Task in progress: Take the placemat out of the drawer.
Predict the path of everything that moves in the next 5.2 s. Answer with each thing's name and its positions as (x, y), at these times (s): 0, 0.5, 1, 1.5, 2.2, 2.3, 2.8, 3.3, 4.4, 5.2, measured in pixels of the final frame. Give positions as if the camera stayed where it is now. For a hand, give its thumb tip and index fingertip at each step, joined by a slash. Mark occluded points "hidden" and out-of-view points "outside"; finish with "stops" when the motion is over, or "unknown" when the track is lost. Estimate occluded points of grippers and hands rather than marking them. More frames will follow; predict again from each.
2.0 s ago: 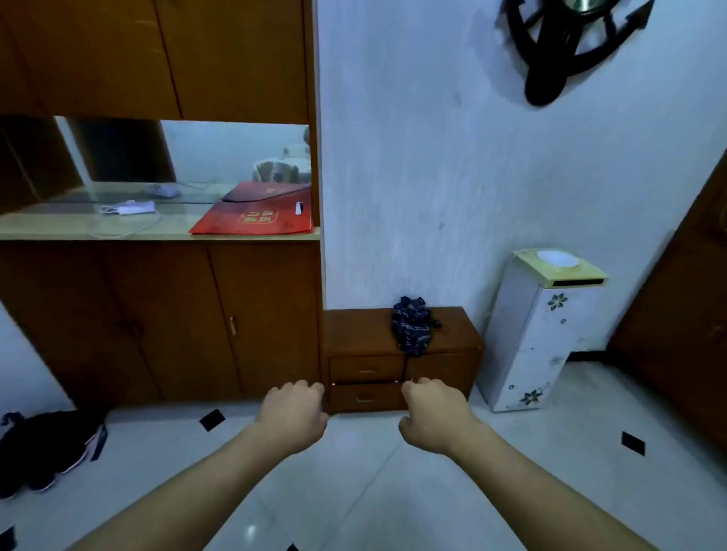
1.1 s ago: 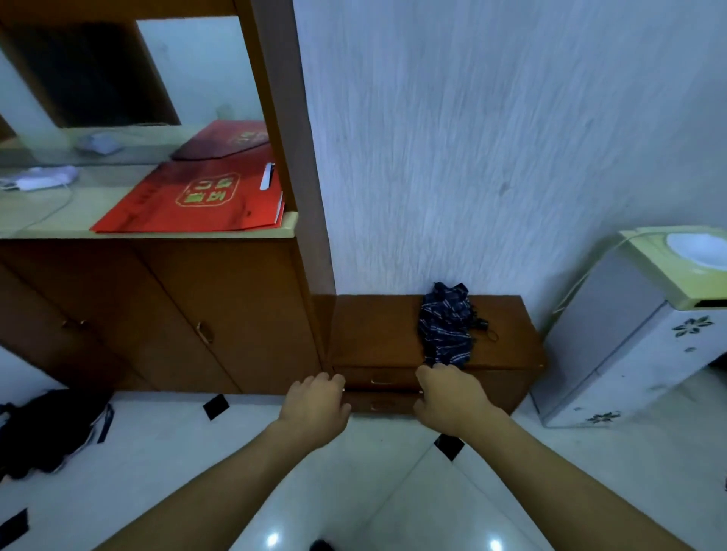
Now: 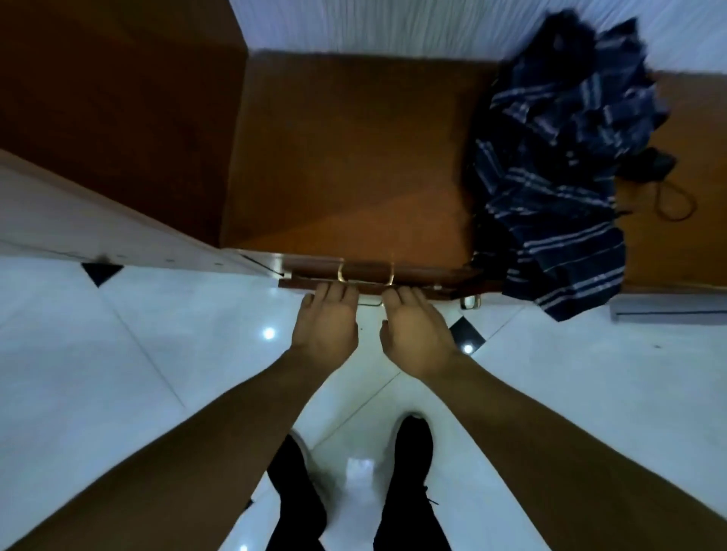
wooden drawer: (369, 269) (366, 270) (364, 334) (357, 346) stops
blue floral placemat: hidden hidden (353, 318) (353, 318) (355, 317) (355, 317) (354, 317) (344, 316) (340, 349) hidden
left hand: (349, 320)/(351, 292) (351, 309)/(359, 286) (343, 453)/(345, 413) (332, 417)/(336, 411) (316, 346)/(280, 326) (315, 346)/(280, 328) (298, 337)/(269, 331) (284, 337)/(289, 332) (270, 366)/(258, 362) unknown
right hand: (391, 327)/(386, 304) (377, 325)/(373, 299) (361, 432)/(363, 406) (367, 407)/(366, 423) (402, 343)/(412, 343) (398, 342)/(415, 343) (401, 345)/(429, 342) (394, 345)/(411, 354) (396, 367)/(409, 371) unknown

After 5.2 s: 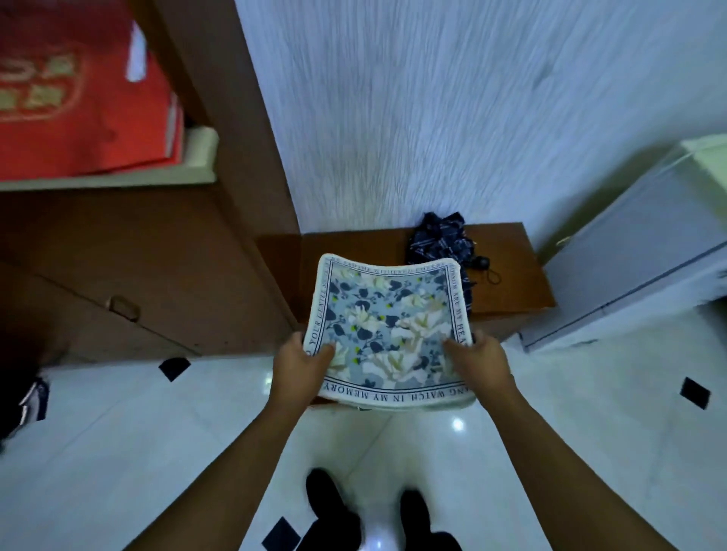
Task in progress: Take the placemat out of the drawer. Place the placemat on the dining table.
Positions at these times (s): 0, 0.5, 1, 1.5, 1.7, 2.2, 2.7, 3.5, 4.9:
blue floral placemat: (390, 329) (361, 395) hidden hidden hidden hidden hidden hidden hidden
left hand: (333, 344)/(322, 342) (249, 476)/(235, 483) unknown
right hand: (444, 339)/(452, 344) (459, 371)/(466, 370) unknown

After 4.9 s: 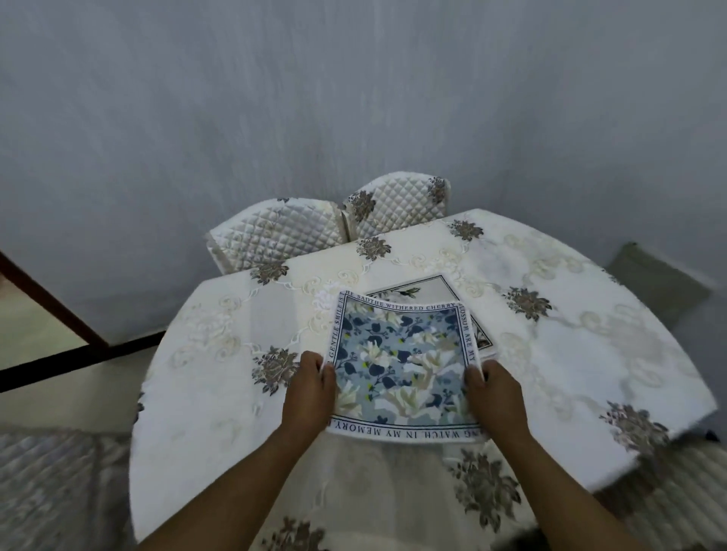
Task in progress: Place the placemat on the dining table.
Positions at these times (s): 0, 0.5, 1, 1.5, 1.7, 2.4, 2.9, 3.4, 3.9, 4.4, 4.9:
blue floral placemat: (403, 364) (320, 488) outside outside outside (166, 434) (204, 414) (204, 408) (215, 410) (212, 409) (233, 413)
left hand: (328, 362)/(324, 372) (204, 479)/(192, 493) outside outside outside (127, 364)/(117, 368) (180, 361)/(172, 363) (187, 358)/(190, 355) (175, 411)/(201, 396) (191, 381)/(224, 365) (260, 356)/(284, 345)
right hand: (471, 367)/(480, 389) (426, 504)/(444, 549) outside outside outside (195, 509)/(176, 538) (210, 472)/(201, 491) (191, 483)/(189, 493) (172, 418)/(200, 416) (189, 439)/(224, 438) (271, 417)/(303, 414)

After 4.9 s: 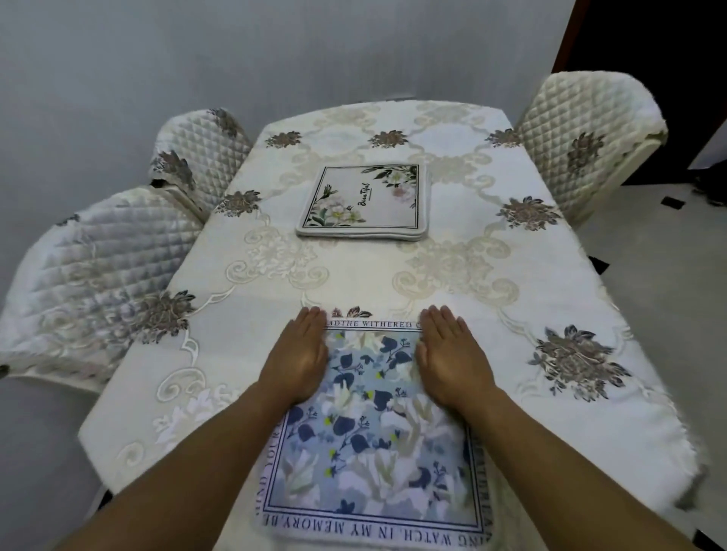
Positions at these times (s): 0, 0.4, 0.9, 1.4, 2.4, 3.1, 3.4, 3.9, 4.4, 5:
blue floral placemat: (373, 418) (379, 422) (393, 417) stops
white placemat with flower corners: (365, 199) (365, 199) (365, 199) (365, 199) (365, 199) (365, 199) (365, 199) (365, 199) (364, 200) (338, 138)
left hand: (322, 342)/(317, 317) (306, 393)/(295, 370) (169, 520)/(199, 481) outside outside (168, 150)/(183, 147) (229, 145)/(242, 143) (306, 144)/(315, 139) (337, 159)/(343, 158) (321, 73)/(329, 72)
right hand: (421, 340)/(428, 310) (447, 380)/(458, 342) (402, 529)/(407, 499) unknown

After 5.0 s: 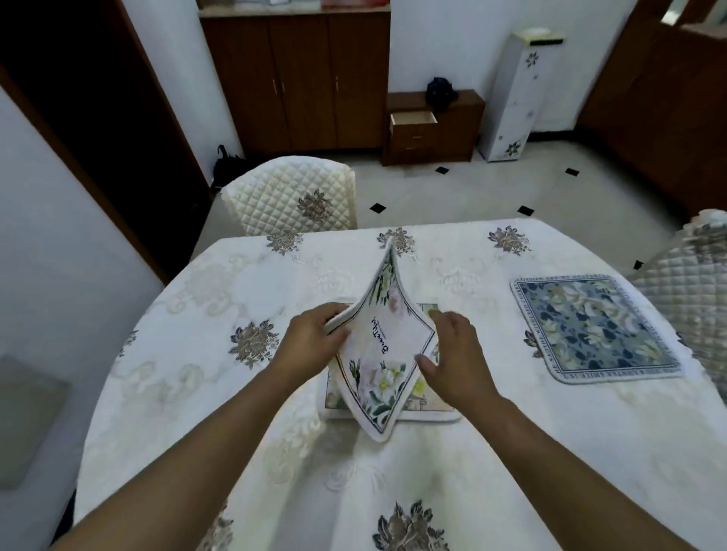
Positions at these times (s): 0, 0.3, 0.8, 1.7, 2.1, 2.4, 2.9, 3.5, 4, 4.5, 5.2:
white placemat with flower corners: (381, 344) (352, 362) (325, 426) (234, 472) (238, 490) (236, 495) (237, 495) (241, 497) (236, 495) stops
left hand: (346, 327)/(354, 315) (361, 310)/(369, 306) (214, 427)/(201, 426) (151, 489)/(148, 500) (146, 503)/(143, 513) (145, 511)/(138, 523) (207, 453)/(201, 422) (210, 446)/(208, 415) (205, 454)/(197, 424) (184, 538)/(168, 498) (176, 550)/(173, 510)
right hand: (418, 359)/(433, 314) (412, 331)/(412, 307) (341, 382)/(376, 390) (285, 452)/(290, 463) (300, 471)/(306, 478) (298, 475)/(306, 480) (247, 448)/(262, 409) (278, 422)/(298, 393) (275, 443)/(301, 408) (258, 547)/(283, 496) (298, 521)/(315, 502)

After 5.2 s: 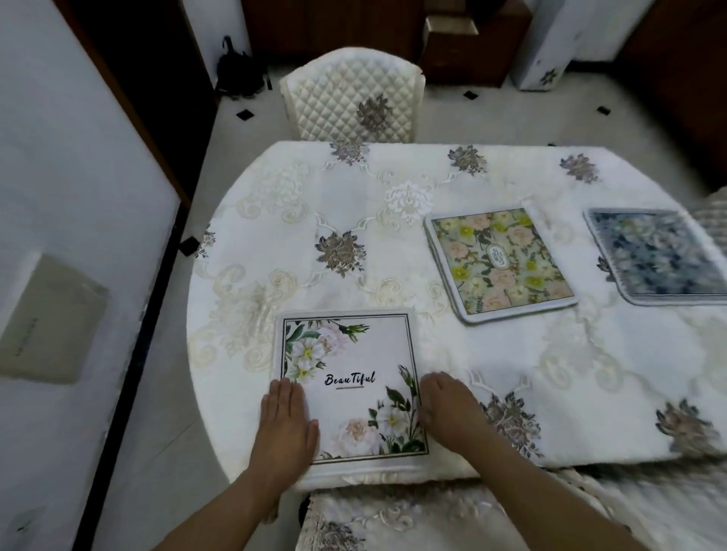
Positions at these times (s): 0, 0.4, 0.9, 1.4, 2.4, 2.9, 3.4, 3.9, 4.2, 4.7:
green placemat with pink and yellow flowers: (498, 259) (498, 259) (498, 259) (498, 259) (592, 229) (714, 342) (644, 390) (596, 375) (593, 379) (586, 382)
left hand: (310, 421)/(294, 392) (395, 388)/(385, 375) (538, 384)/(513, 360) (499, 328)/(485, 321) (653, 205)/(646, 203) outside (625, 366)/(622, 383) (574, 370)/(567, 368) (568, 373)/(556, 371) (579, 325)/(539, 302)
right hand: (425, 401)/(428, 389) (541, 378)/(549, 374) (704, 380)/(709, 378) (663, 335)/(674, 333) (713, 291)/(702, 276) outside outside (665, 340)/(660, 346) (658, 345)/(669, 350) (610, 337)/(604, 306)

